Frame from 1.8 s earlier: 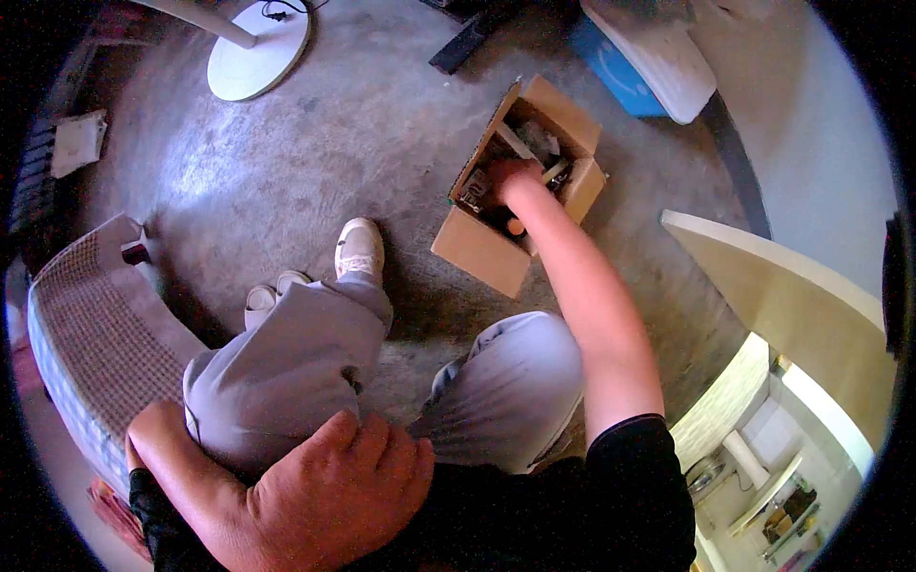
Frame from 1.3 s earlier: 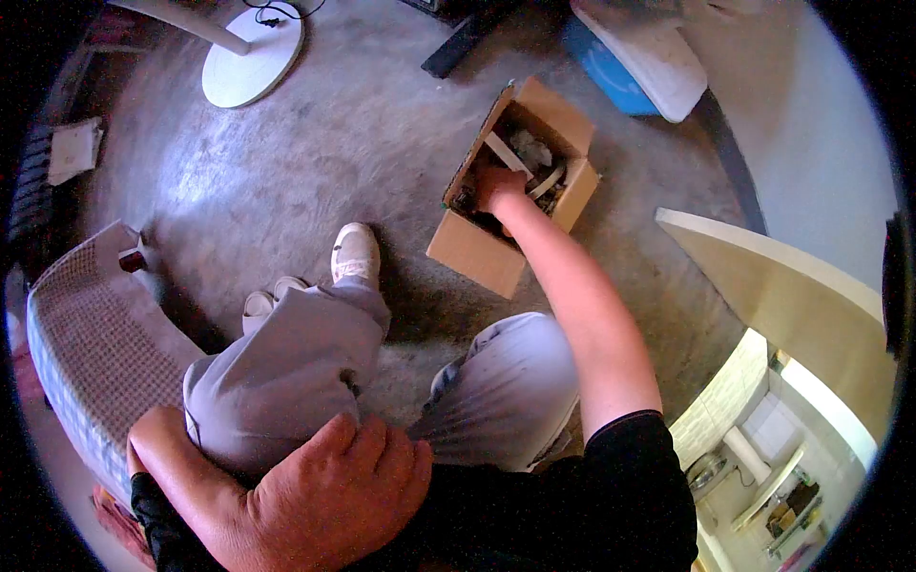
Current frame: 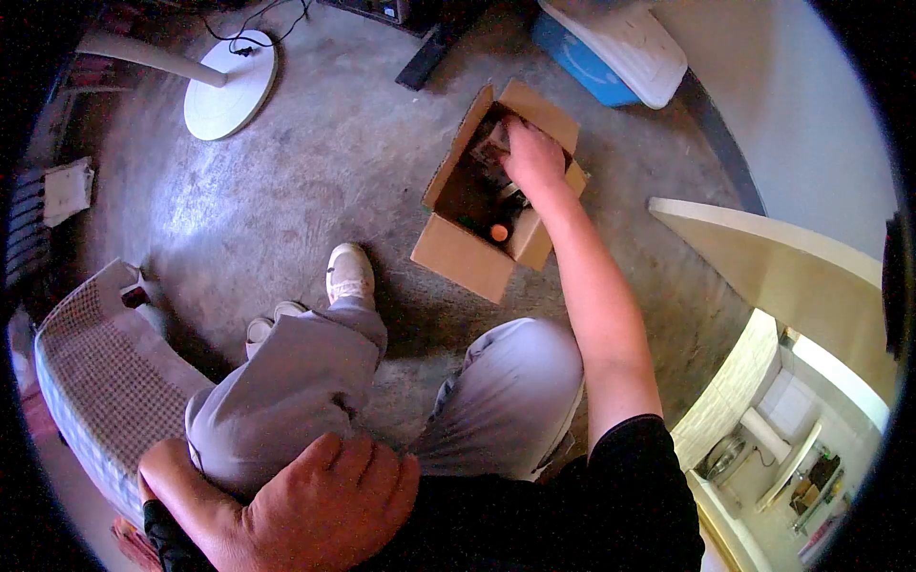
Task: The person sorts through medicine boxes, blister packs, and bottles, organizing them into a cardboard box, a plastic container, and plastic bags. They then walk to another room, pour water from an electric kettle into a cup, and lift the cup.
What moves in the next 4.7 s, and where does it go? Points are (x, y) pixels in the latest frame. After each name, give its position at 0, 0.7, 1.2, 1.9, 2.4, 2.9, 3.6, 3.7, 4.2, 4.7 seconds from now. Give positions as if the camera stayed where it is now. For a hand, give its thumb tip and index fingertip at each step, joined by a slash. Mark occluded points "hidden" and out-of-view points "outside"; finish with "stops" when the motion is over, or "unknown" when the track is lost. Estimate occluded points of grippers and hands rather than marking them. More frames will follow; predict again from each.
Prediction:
small green bottle: hidden hidden hidden hidden hidden (511, 168) (665, 72) hidden hidden hidden
right hand: (505, 151)/(511, 126) (475, 176)/(490, 162) (503, 147)/(501, 141) (468, 226)/(468, 219) (476, 201)/(474, 200) (532, 155)/(509, 167) (703, 103)/(659, 56) unknown

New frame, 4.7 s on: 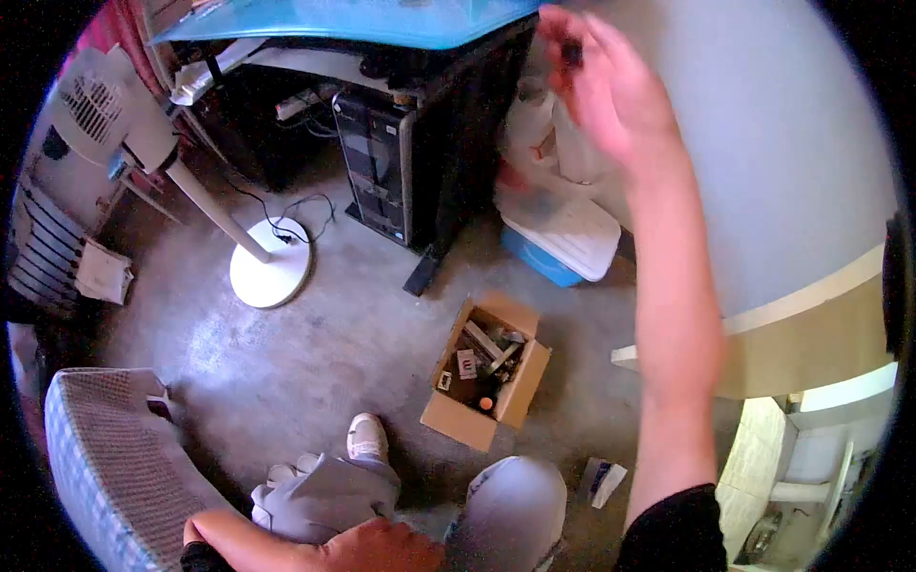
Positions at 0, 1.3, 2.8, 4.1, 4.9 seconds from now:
blue and white medicine box: (598, 482) hidden hidden (601, 412) (466, 376)
left hand: (419, 569)/(410, 561) outside/(430, 544) (421, 564)/(426, 547) (419, 558)/(429, 540) (415, 559)/(433, 539)
right hand: (587, 21)/(539, 17) (480, 388)/(482, 371) (531, 325)/(537, 314) (591, 432)/(615, 419) (482, 399)/(483, 360)

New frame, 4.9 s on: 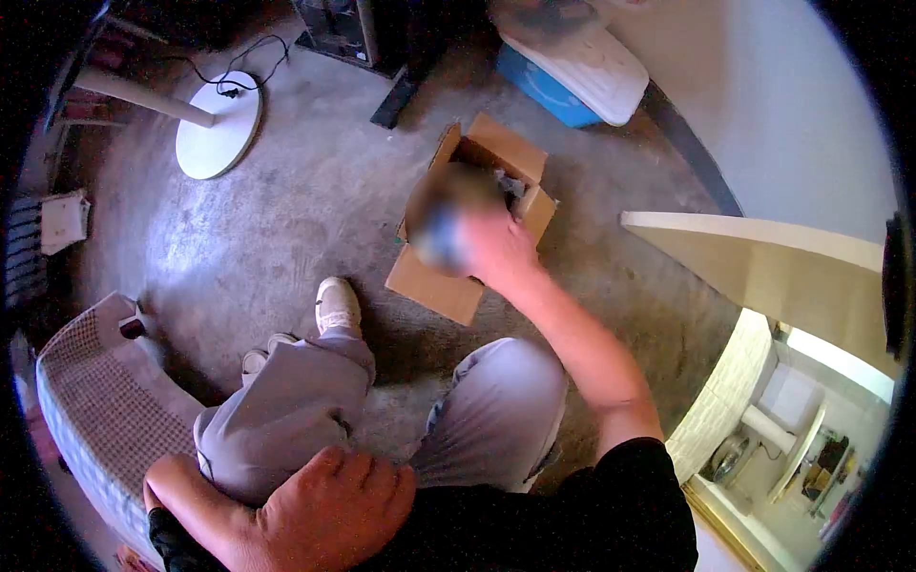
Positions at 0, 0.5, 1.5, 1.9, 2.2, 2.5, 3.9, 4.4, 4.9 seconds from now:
open cardboard box: (474, 217) (474, 217) (474, 217) (474, 217) (474, 217) (471, 218) (562, 197) stops
round metal lid: hidden (451, 215) (513, 141) (570, 181) stops
blue and white medicine box: (445, 233) (467, 213) (560, 217) stops
folded white paper: hidden (484, 246) (473, 262) (473, 262) (473, 262) (473, 262) (473, 262) (623, 166) (616, 15)
left hand: (380, 509)/(401, 480) (376, 513)/(399, 482) (379, 515)/(394, 483) (374, 497)/(393, 473) (362, 502)/(383, 467) (365, 519)/(381, 480) (382, 516)/(386, 494) (388, 512)/(389, 494) (383, 516)/(380, 503)
right hand: (468, 259)/(470, 207) (461, 239)/(480, 191) (548, 141)/(557, 129) (522, 228)/(527, 225) (508, 255)/(520, 250) (501, 243)/(533, 229) (560, 237)/(570, 226) (612, 188)/(614, 153) outside/(623, 13)

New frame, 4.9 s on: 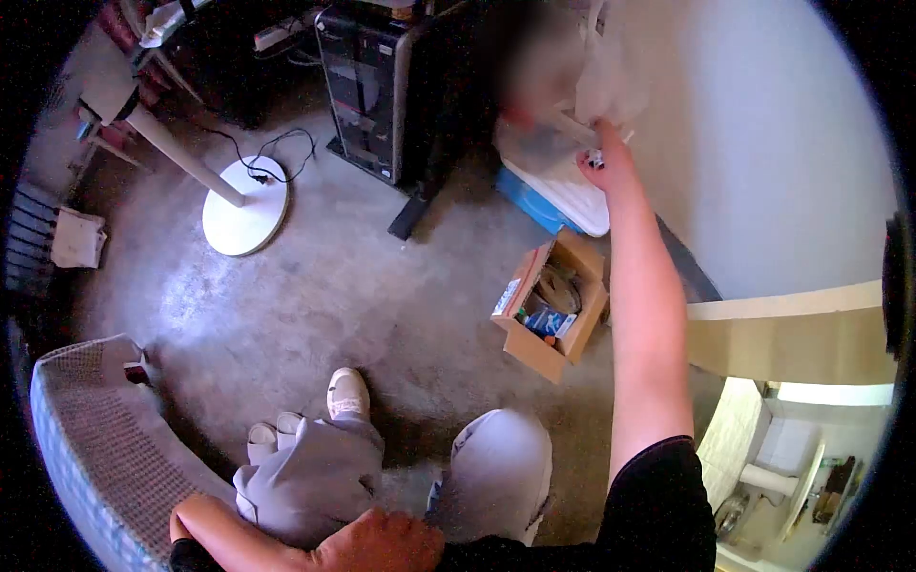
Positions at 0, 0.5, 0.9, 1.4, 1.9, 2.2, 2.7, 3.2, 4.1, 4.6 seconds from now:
folded white paper: (597, 157) (617, 226) (509, 379) (495, 367) (477, 390) (461, 410) (427, 402) hidden outside outside
white plastic bag with green print: (584, 71) (576, 115) (482, 245) (402, 313) (406, 316) (409, 342) (408, 323) (502, 463) (404, 525) (408, 532)
clear plastic container: (551, 136) (558, 178) (455, 301) (391, 400) stops
left hand: (413, 556)/(410, 546) (410, 568)/(409, 554) (414, 567)/(417, 551) outside/(418, 556) (384, 532)/(386, 515) (406, 524)/(415, 489) (417, 525)/(430, 481) (416, 514)/(436, 470) outside outside
right hand: (608, 126)/(605, 138) (618, 180)/(613, 183) (518, 330)/(514, 319) (475, 372)/(489, 360) (395, 390)/(399, 368) (440, 405)/(442, 387) (406, 400)/(401, 376) (611, 533)/(610, 492) outside outside

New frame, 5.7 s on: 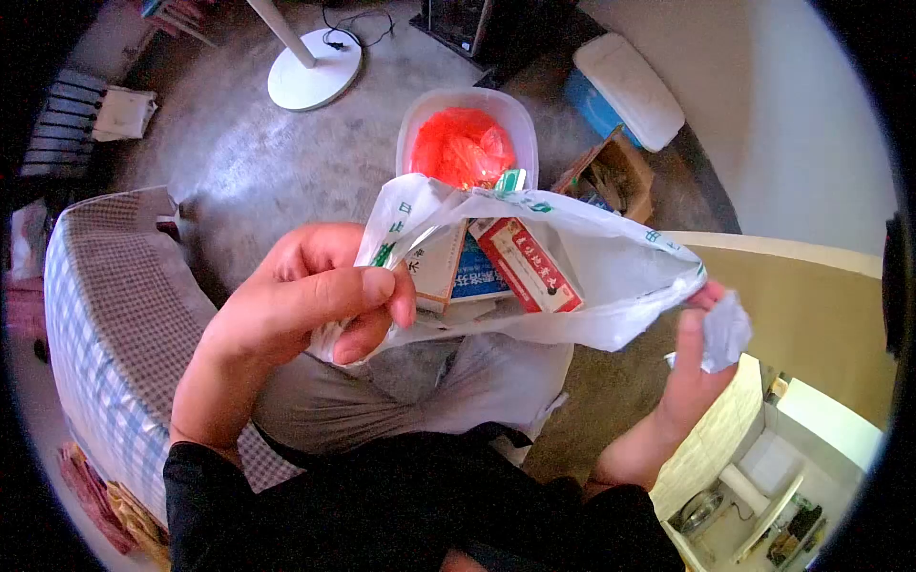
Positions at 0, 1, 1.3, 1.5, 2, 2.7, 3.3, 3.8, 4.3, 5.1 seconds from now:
folded white paper: (721, 332) (501, 275) (456, 265) (458, 267) (464, 273) (472, 280) (474, 271) (473, 266) (472, 278) (484, 262)
white plastic bag with green print: (508, 272) (454, 207) (445, 205) (444, 208) (467, 162) (473, 215) (482, 217) (484, 218) (484, 221) (498, 218)
left hand: (385, 273)/(402, 314) (374, 254)/(394, 299) (387, 197)/(405, 241) (402, 200)/(409, 241) (402, 188)/(410, 228) (441, 233)/(441, 264) (453, 242)/(449, 271) (444, 233)/(442, 261) (449, 246)/(451, 269) (415, 220)/(417, 242)
right hand: (694, 316)/(710, 293) (496, 279)/(485, 232) (481, 261)/(465, 243) (464, 264)/(450, 247) (480, 221)/(479, 175) (508, 292)/(495, 247) (502, 281)/(490, 245) (502, 276)/(491, 236) (496, 281)/(485, 255) (488, 264)/(482, 254)

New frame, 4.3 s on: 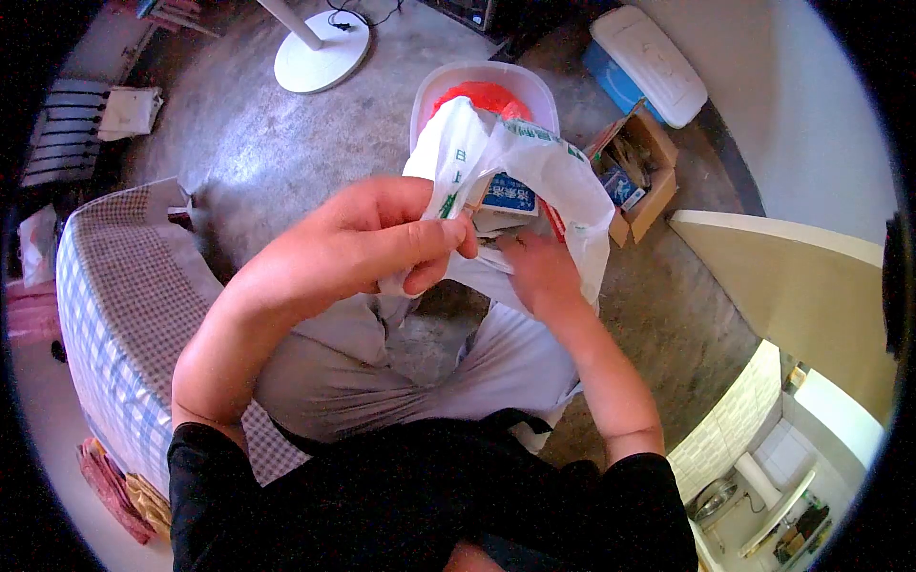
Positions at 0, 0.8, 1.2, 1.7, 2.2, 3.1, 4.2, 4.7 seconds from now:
folded white paper: (492, 259) (505, 243) (716, 238) (623, 181) (552, 205) (468, 135) (542, 430) (482, 484)
white plastic bag with green print: (504, 200) (512, 199) (441, 216) (344, 185) (342, 199) stops
red plastic bag: (482, 100) (482, 100) (482, 100) (482, 100) (482, 100) (443, 140) (441, 304) (450, 374)
left hand: (465, 229)/(468, 255) (424, 201)/(429, 226) (201, 133)/(235, 144) (159, 157)/(176, 148) (276, 226)/(286, 221) (380, 305)/(383, 293) (413, 389)/(428, 350) (440, 435)/(462, 384)
right hand: (518, 263)/(506, 235) (509, 245)/(503, 235) (690, 219)/(680, 215) (595, 187)/(600, 175) (540, 215)/(548, 200) (483, 149)/(486, 133) (495, 365)/(460, 317) (447, 409)/(420, 375)

